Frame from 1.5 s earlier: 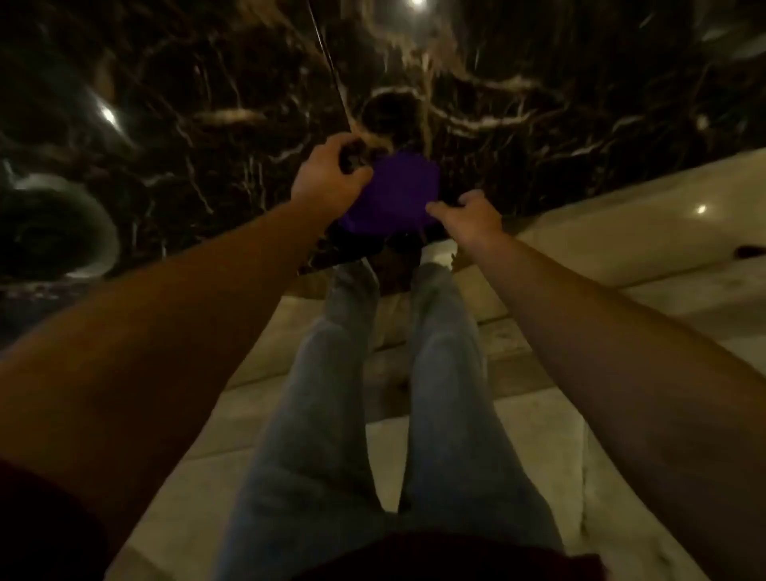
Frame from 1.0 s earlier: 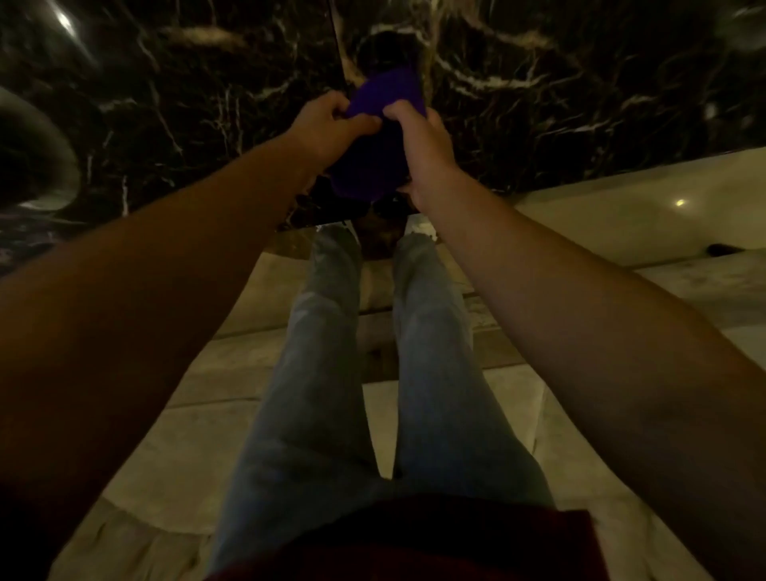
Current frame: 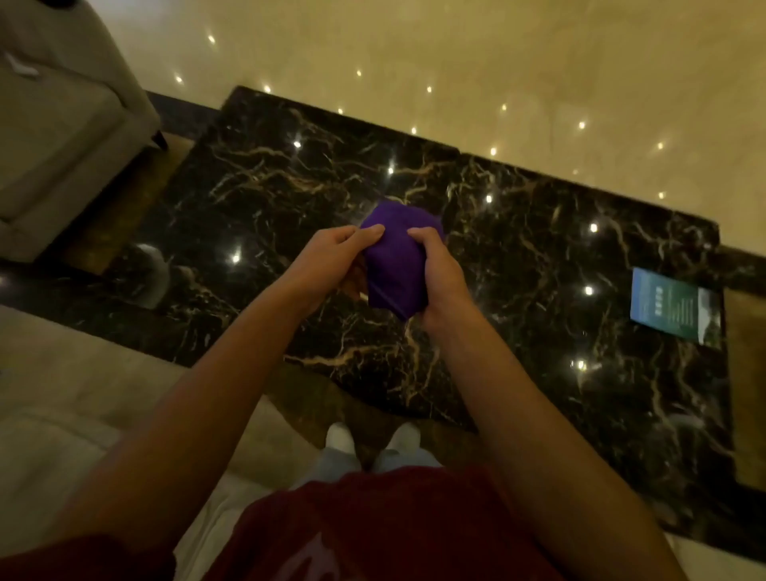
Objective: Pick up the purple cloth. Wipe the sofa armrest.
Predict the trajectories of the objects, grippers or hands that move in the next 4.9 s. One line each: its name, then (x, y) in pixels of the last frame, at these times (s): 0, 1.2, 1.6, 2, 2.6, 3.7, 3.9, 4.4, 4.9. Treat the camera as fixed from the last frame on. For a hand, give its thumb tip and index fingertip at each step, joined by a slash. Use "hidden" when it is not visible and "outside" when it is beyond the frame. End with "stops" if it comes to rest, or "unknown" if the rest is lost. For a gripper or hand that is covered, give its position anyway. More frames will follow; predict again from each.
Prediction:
purple cloth: (399, 258) outside outside outside outside outside outside outside outside
left hand: (381, 231)/(380, 256) outside outside outside outside outside outside outside outside
right hand: (401, 236)/(396, 242) outside outside outside outside outside outside outside outside

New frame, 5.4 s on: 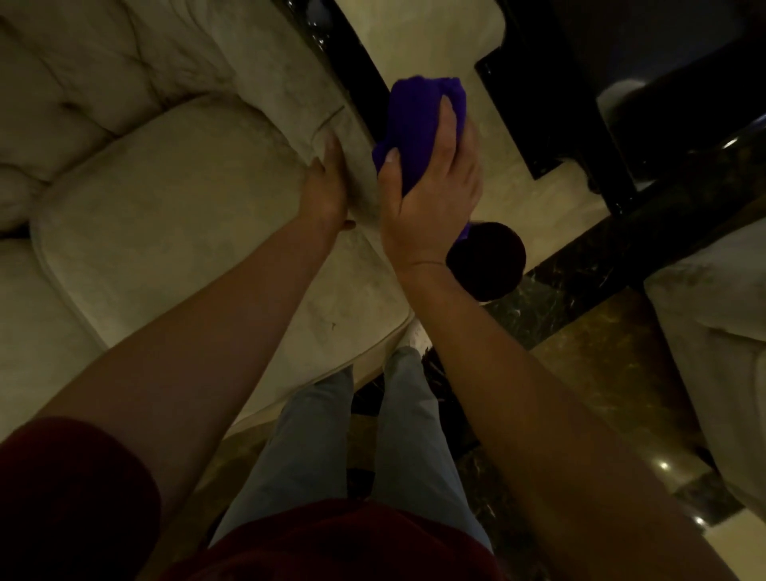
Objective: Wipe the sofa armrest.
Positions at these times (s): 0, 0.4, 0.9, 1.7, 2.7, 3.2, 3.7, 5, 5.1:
purple cloth: (419, 129) (418, 182) (354, 61) outside outside outside outside outside outside
left hand: (329, 130)/(332, 155) (305, 122)/(273, 127) (284, 98)/(264, 115) (274, 73)/(240, 66) outside outside outside outside outside
right hand: (395, 148)/(447, 113) (398, 200)/(452, 160) (333, 94)/(380, 22) outside outside outside outside unknown

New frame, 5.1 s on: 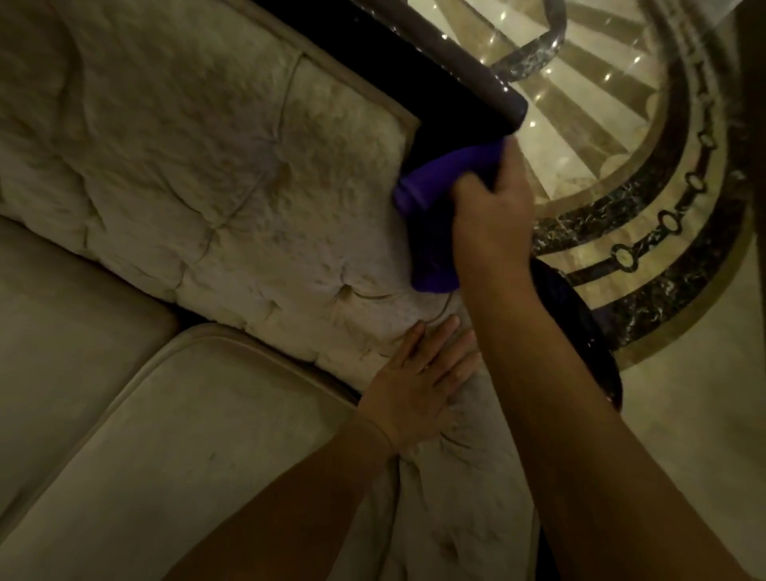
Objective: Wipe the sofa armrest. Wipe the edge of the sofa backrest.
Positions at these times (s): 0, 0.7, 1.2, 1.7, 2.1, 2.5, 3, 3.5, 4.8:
purple cloth: (438, 210) (557, 325) outside outside hidden hidden hidden hidden hidden
left hand: (454, 387)/(464, 350) (458, 411)/(471, 348) outside/(414, 572) outside unknown
right hand: (462, 183)/(470, 123) (554, 355)/(594, 299) outside outside unknown

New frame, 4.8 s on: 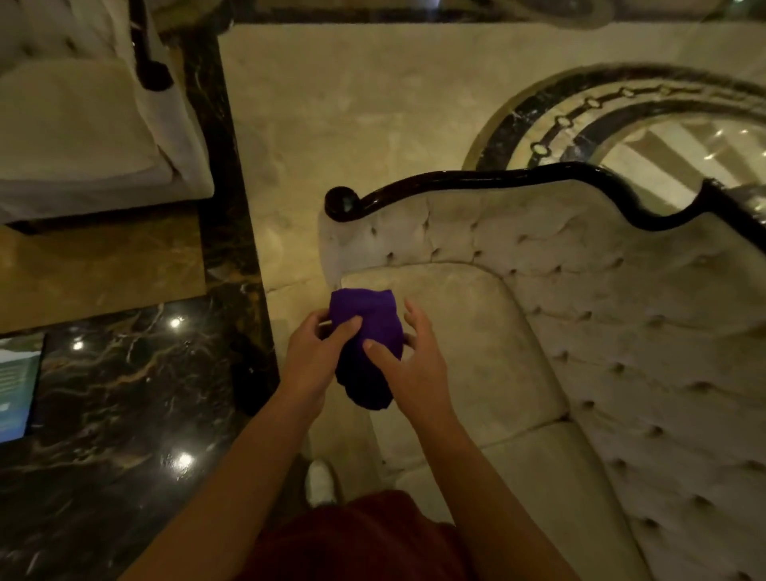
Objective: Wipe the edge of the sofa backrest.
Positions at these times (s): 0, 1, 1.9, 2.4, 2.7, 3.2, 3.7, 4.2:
purple cloth: (366, 343) (350, 176) (328, 192) (367, 182) (400, 176) (436, 170) (480, 172) (534, 169)
left hand: (356, 316)/(341, 307) (305, 162)/(315, 173) (313, 207)/(320, 212) (327, 194)/(325, 192) (350, 193)/(354, 188) (402, 174)/(400, 184) (435, 171)/(427, 181) (453, 173)/(446, 180)
right hand: (366, 341)/(404, 296) (344, 171)/(360, 158) (319, 194)/(326, 190) (369, 177)/(374, 178) (407, 164)/(412, 168) (446, 162)/(448, 165) (491, 164)/(492, 166) (541, 169)/(546, 156)

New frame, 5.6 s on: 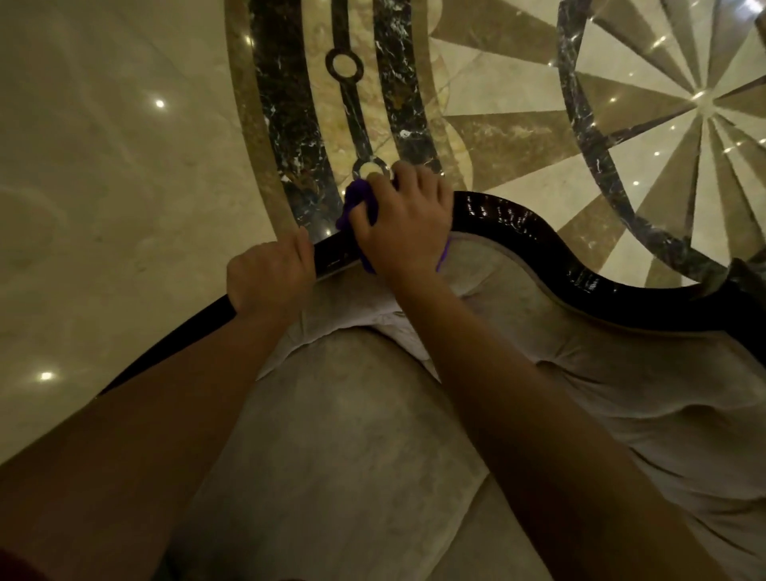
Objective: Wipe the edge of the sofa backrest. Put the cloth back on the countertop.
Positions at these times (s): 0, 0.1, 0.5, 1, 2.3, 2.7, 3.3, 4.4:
purple cloth: (365, 213) (328, 220) (394, 227) (578, 298) (201, 316) (53, 464) outside hidden
left hand: (301, 234)/(281, 266) (296, 237)/(282, 261) (301, 233)/(285, 269) (317, 227)/(292, 258) (74, 388)/(103, 390) (26, 418)/(74, 413) outside unknown
right hand: (365, 203)/(380, 187) (333, 215)/(342, 197) (400, 190)/(410, 177) (605, 260)/(625, 266) (191, 295)/(212, 287) (44, 438)/(26, 418) outside unknown

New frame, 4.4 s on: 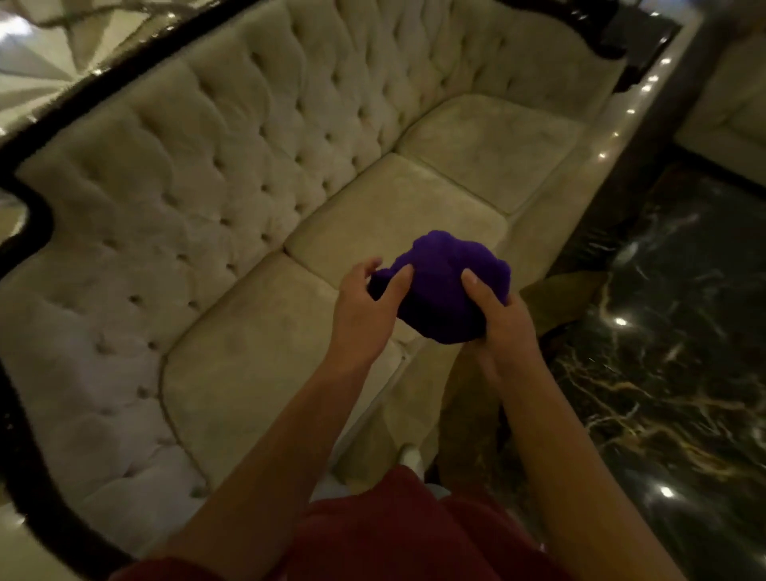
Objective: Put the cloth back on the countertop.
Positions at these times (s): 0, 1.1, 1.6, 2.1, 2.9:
purple cloth: (443, 285) (707, 272) (712, 318) (639, 348) (600, 356)
left hand: (409, 266)/(383, 251) (742, 243)/(739, 245) (736, 304)/(730, 311) (659, 342)/(656, 347) (616, 347)/(618, 344)
right hand: (455, 275)/(462, 261) (727, 299)/(716, 307) (745, 341)/(713, 344) (637, 359)/(633, 370) (602, 374)/(600, 384)

